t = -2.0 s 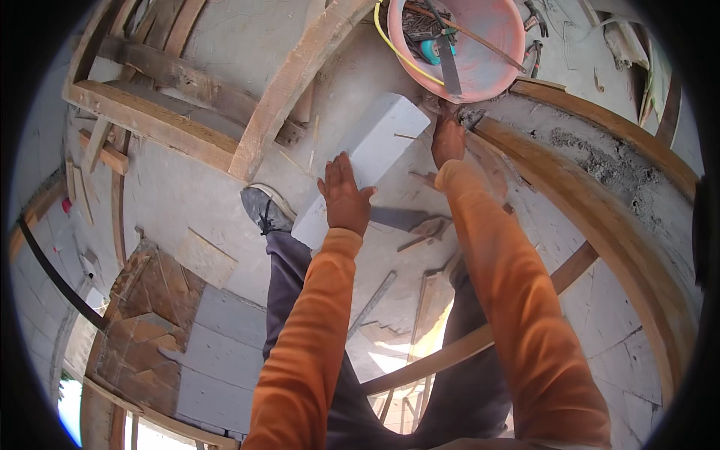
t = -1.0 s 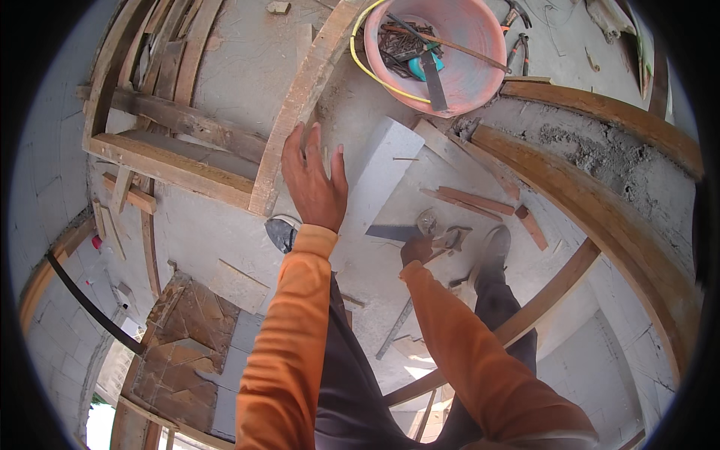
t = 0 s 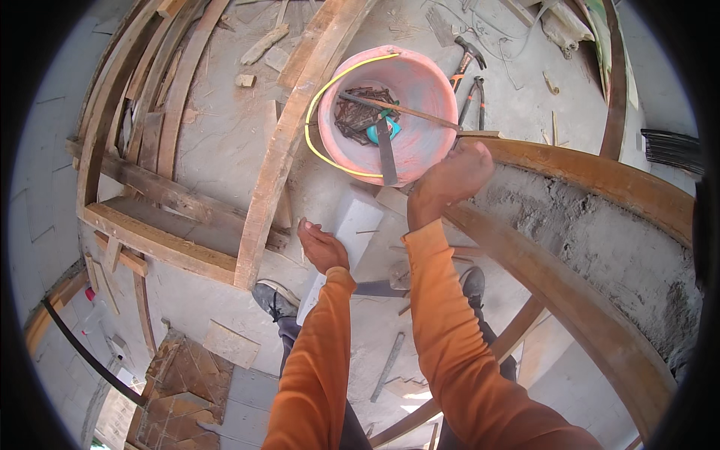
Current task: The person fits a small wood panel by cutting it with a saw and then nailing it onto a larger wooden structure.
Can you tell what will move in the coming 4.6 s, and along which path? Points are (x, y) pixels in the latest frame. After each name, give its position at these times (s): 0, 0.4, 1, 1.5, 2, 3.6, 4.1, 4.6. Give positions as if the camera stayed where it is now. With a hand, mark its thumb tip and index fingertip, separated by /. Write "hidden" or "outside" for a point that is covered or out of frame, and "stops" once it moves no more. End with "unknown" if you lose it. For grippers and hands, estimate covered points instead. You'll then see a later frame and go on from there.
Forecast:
claw hammer with orange and black handle: (460, 70) (460, 70) (463, 63) (484, 66) (419, 88) (525, 355) (519, 363) (557, 388)
left hand: (309, 223)/(306, 218) (314, 226)/(308, 220) (317, 230)/(310, 220) (328, 224)/(318, 215) (333, 221)/(317, 207) outside unknown
right hand: (477, 146)/(471, 145) (482, 44)/(478, 49) (444, 99)/(443, 90) (482, 58)/(482, 66) (382, 121)/(368, 144) (548, 337)/(547, 313) (556, 335)/(559, 305) (571, 352)/(577, 332)

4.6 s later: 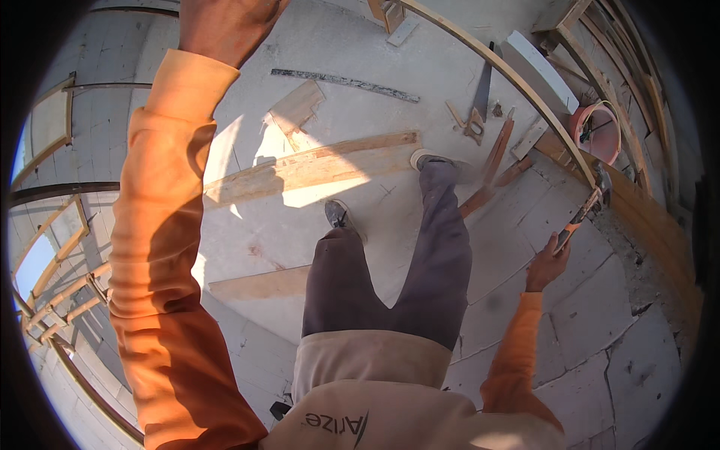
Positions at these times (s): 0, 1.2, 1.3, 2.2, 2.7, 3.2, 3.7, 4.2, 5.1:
claw hammer with orange and black handle: (581, 214) (440, 176) stops
long narrow wooden strip: (332, 151) (349, 146) (350, 146) (338, 139) (343, 143) (345, 147) (340, 146) (343, 144) (341, 137)
left hand: outside (318, 160)/(312, 146) (320, 159)/(313, 145) (314, 147)/(313, 141) (315, 154)/(310, 142) (316, 156)/(313, 145) (321, 154)/(317, 142) (329, 153)/(326, 142) (323, 143)/(321, 138)
right hand: (554, 235)/(559, 235) (429, 162)/(432, 158) (426, 156)/(429, 152) (421, 138)/(422, 130) (420, 133)/(421, 126) (416, 132)/(418, 129) (415, 129)/(419, 127) (418, 126)/(423, 126) (416, 119)/(423, 117)

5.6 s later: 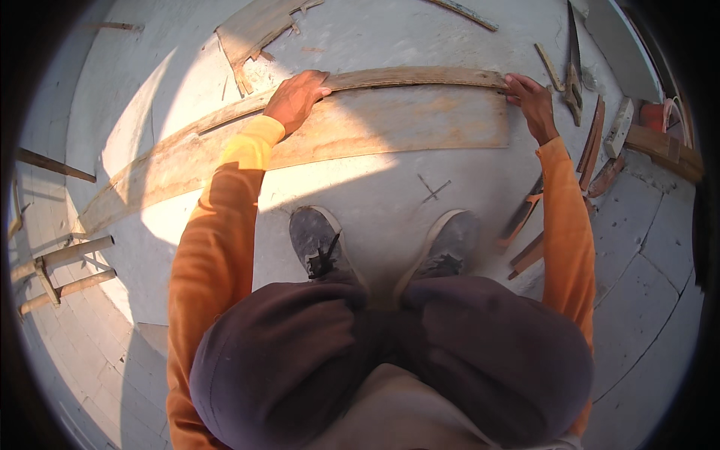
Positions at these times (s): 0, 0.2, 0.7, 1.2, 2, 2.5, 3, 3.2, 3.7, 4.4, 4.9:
long narrow wooden strip: (354, 80) (357, 83) (354, 84) (354, 85) (357, 87) (341, 84) (387, 71) (387, 76) (366, 80) stops
left hand: (327, 88)/(325, 73) (331, 96)/(329, 74) (331, 96)/(329, 74) (328, 95)/(326, 75) (323, 97)/(323, 76) (394, 92)/(400, 60) (451, 79)/(452, 67) (458, 67)/(451, 65) (451, 90)/(462, 73) (446, 95)/(461, 77) (450, 99)/(465, 80)
right hand: (507, 77)/(508, 76) (504, 85)/(507, 79) (503, 87)/(506, 83) (501, 87)/(503, 82) (494, 87)/(497, 86) (483, 83)/(488, 82) (501, 87)/(493, 90) (507, 90)/(498, 90) (504, 88)/(496, 91) (493, 92)/(492, 95) (501, 96)/(500, 95)

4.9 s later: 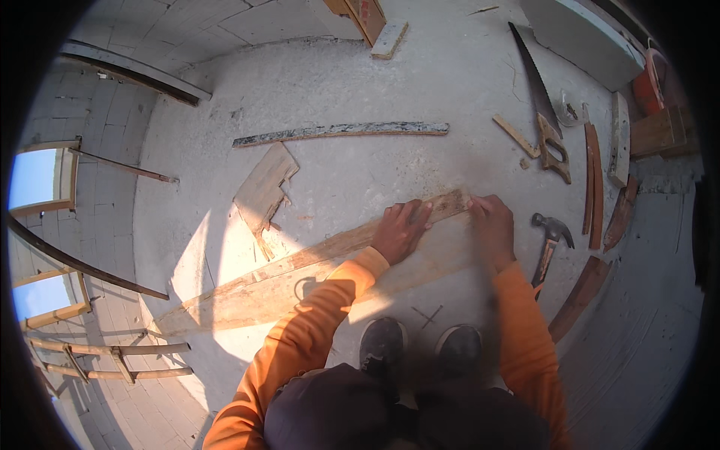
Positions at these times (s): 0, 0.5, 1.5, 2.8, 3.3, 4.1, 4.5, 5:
long narrow wooden strip: (354, 238) (359, 237) (390, 204) (358, 155) stops
small plywood panel with broken edge: (263, 189) (263, 189) (259, 181) (416, 253) (419, 258) (418, 261) (400, 221) (411, 263)
left hand: (426, 227)/(432, 204) (432, 228)/(433, 203) (236, 222)/(239, 229) (369, 295)/(366, 276) (388, 301)/(391, 301) (372, 297)/(388, 306) (354, 240)/(362, 223) (382, 238)/(396, 248)
right hand: (471, 202)/(473, 198) (468, 197)/(478, 192) (523, 158)/(522, 160) (493, 245)/(484, 237) (412, 307)/(408, 290) (405, 302)/(399, 291) (455, 204)/(458, 209) (450, 262)/(443, 254)

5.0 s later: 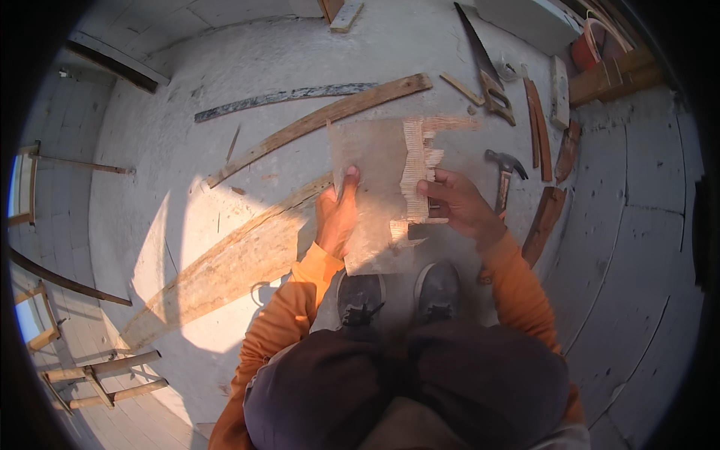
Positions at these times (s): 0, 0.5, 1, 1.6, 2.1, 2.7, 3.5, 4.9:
small plywood panel with broken edge: (382, 189) (378, 202) (371, 215) (360, 179) (386, 175) (381, 180) stops
left hand: (353, 167)/(364, 185) (354, 182)/(358, 191) (351, 192)/(350, 208) (342, 145)/(334, 145) (376, 147)/(370, 138) (340, 219)/(319, 173) (332, 220)/(316, 177) (345, 216)/(310, 174)
right hand: (420, 180)/(411, 179) (428, 173)/(408, 178) (418, 180)/(402, 186) (436, 202)/(445, 189) (446, 212)/(451, 200) (448, 210)/(458, 200) (443, 218)/(448, 210) (430, 156)/(438, 137)

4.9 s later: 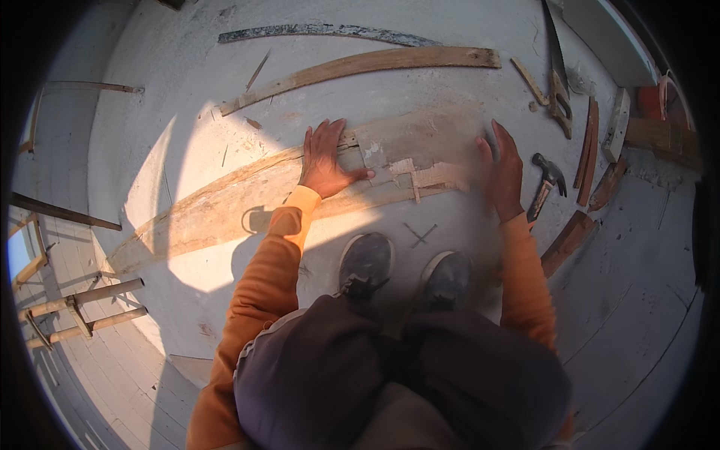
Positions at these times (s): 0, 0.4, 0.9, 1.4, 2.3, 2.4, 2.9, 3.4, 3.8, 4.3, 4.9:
small plywood panel with broken edge: (419, 151) (419, 153) (424, 154) (421, 155) (442, 147) (444, 147) (448, 149) (446, 149) (448, 147) (447, 148) (380, 100)
left hand: (371, 176)/(343, 122) (374, 178)/(342, 129) (375, 176)/(344, 131) (374, 177)/(344, 132) (434, 134)/(427, 109) (432, 135)/(424, 112) (430, 135)/(420, 112) (434, 134)/(420, 112) (445, 132)/(428, 109) (449, 132)/(433, 109) (349, 74)/(332, 85)
right hand: (482, 141)/(496, 124) (465, 136)/(484, 114) (471, 139)/(494, 123) (466, 134)/(489, 119) (462, 141)/(480, 131) (470, 151)/(484, 142) (479, 173)/(486, 157) (470, 185)/(484, 157) (493, 173)/(498, 161) (486, 189)/(498, 182) (520, 158)/(535, 151)

